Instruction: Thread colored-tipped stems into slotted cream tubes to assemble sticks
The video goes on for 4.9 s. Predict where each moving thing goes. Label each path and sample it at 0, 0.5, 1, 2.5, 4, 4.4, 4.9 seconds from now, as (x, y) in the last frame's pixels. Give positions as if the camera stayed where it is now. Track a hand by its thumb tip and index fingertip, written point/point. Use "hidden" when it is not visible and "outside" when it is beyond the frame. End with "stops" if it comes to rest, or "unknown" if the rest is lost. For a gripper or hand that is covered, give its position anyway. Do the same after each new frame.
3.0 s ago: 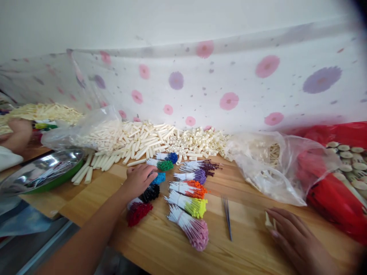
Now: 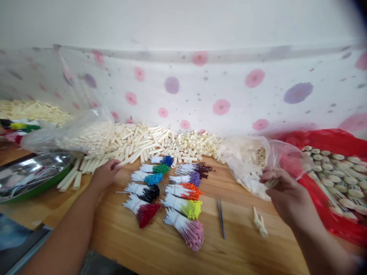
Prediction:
slotted cream tube: (118, 165) (220, 193) (235, 202) (224, 191) (224, 198) (226, 199) (229, 206)
small cream plastic insert: hidden (247, 196) (258, 204) hidden hidden hidden hidden
left hand: (124, 165)/(123, 164) (209, 195)/(210, 194) (237, 205)/(241, 198) (221, 193)/(226, 186) (224, 200)/(229, 195) (224, 201)/(230, 194) (232, 212)/(233, 206)

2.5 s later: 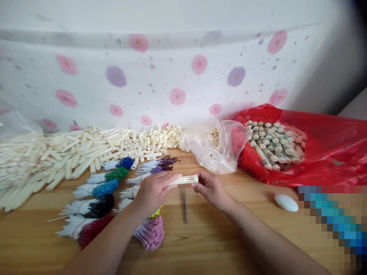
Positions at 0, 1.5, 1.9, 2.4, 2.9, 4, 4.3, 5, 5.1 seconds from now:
slotted cream tube: (180, 180) (180, 187) (181, 187) (185, 194) (188, 195) (184, 196) (186, 196) (187, 187) (191, 191)
left hand: (175, 183)/(181, 175) (176, 189)/(183, 182) (176, 190)/(183, 182) (185, 199)/(188, 192) (185, 199)/(187, 190) (187, 203)/(190, 195) (187, 200)/(189, 191) (180, 194)/(179, 190) (183, 199)/(182, 194)
right hand: (191, 182)/(193, 185) (191, 184)/(193, 188) (194, 185)/(193, 189) (194, 177)/(202, 193) (193, 177)/(201, 193) (196, 182)/(202, 195) (196, 177)/(203, 193) (178, 158)/(177, 162) (171, 157)/(172, 157)

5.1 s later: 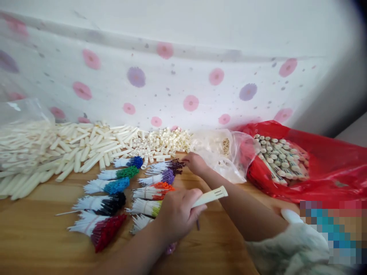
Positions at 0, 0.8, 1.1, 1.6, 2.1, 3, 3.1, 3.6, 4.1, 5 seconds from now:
slotted cream tube: (208, 197) (203, 191) (203, 192) (173, 171) (169, 167) (178, 172) (185, 184) (184, 197) (188, 195) (197, 188)
brown-tipped stem: hidden hidden hidden (188, 179) (187, 184) (198, 186) (222, 180) (235, 223) (228, 204) hidden
left hand: (202, 203)/(200, 198) (200, 200)/(198, 194) (199, 199)/(197, 193) (186, 176)/(183, 173) (187, 177)/(183, 177) (194, 187)/(191, 189) (194, 189)/(186, 194) (195, 196)/(185, 199) (196, 197)/(187, 194) (193, 190)/(190, 182)
right hand: (182, 160)/(182, 160) (176, 162)/(176, 158) (174, 159)/(174, 156) (193, 188)/(195, 193) (201, 197)/(196, 190) (211, 208)/(205, 204) (234, 198)/(235, 193) (250, 244)/(245, 247) (236, 213)/(237, 211) (217, 193)/(216, 195)

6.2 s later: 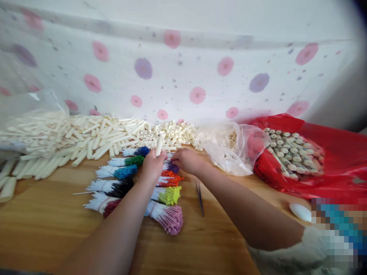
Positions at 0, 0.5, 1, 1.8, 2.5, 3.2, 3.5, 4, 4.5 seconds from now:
slotted cream tube: (159, 145) (159, 146) (165, 150) (193, 166) (192, 169) (193, 182) (196, 184) (203, 176) (199, 172)
purple-tipped stem: hidden hidden (178, 163) (204, 175) (203, 179) (241, 191) (226, 190) hidden hidden
left hand: (165, 152)/(164, 153) (164, 153)/(163, 154) (166, 156)/(166, 157) (200, 178)/(196, 179) (199, 177)/(197, 179) (203, 178)/(199, 182) (204, 179)/(199, 183) (201, 177)/(197, 175) (199, 174)/(192, 170)
right hand: (173, 163)/(171, 164) (174, 163)/(171, 163) (191, 160)/(188, 162) (212, 170)/(209, 168) (208, 174)/(207, 176) (248, 203)/(251, 203) (233, 202)/(230, 198) (222, 181)/(221, 183) (217, 175)/(214, 179)

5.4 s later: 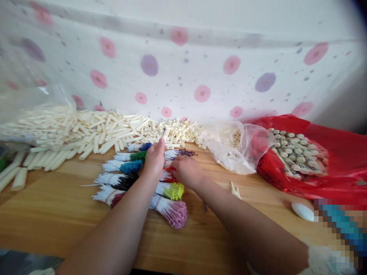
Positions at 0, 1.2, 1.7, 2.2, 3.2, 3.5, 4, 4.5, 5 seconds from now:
slotted cream tube: (164, 137) (192, 165) (190, 166) (193, 175) (207, 169) (206, 168) (204, 165) (173, 146) (170, 147)
orange-tipped stem: hidden (207, 170) (210, 175) (256, 183) (223, 173) hidden hidden hidden hidden
left hand: (162, 137)/(165, 148) (202, 175)/(198, 177) (202, 169)/(199, 172) (203, 170)/(202, 175) (206, 172)/(200, 168) (206, 172)/(198, 167) (204, 169)/(193, 165) (180, 147)/(175, 153) (175, 148)/(171, 155)
right hand: (173, 169)/(174, 172) (213, 171)/(210, 163) (222, 169)/(219, 169) (261, 196)/(280, 196) (227, 175)/(225, 175) (225, 174)/(224, 175) (225, 169)/(222, 169) (187, 185)/(182, 187) (178, 185)/(177, 186)

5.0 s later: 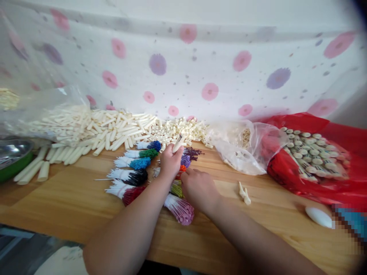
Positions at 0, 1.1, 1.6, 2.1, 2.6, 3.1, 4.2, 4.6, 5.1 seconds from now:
slotted cream tube: (177, 145) (199, 163) (199, 157) (197, 142) (207, 160) (208, 160) (206, 167) (214, 169) (223, 164)
yellow-tipped stem: hidden (211, 174) (224, 156) (229, 148) (213, 170) (218, 166) (236, 172) (246, 175) hidden
left hand: (182, 146)/(179, 153) (206, 174)/(202, 178) (201, 163)/(197, 165) (199, 148)/(193, 150) (215, 170)/(212, 171) (217, 168)/(212, 173) (216, 164)/(211, 168) (224, 168)/(214, 166) (221, 166)/(215, 161)
right hand: (185, 182)/(184, 184) (222, 171)/(218, 170) (235, 158)/(234, 160) (238, 155)/(235, 156) (222, 167)/(219, 168) (227, 165)/(223, 161) unknown

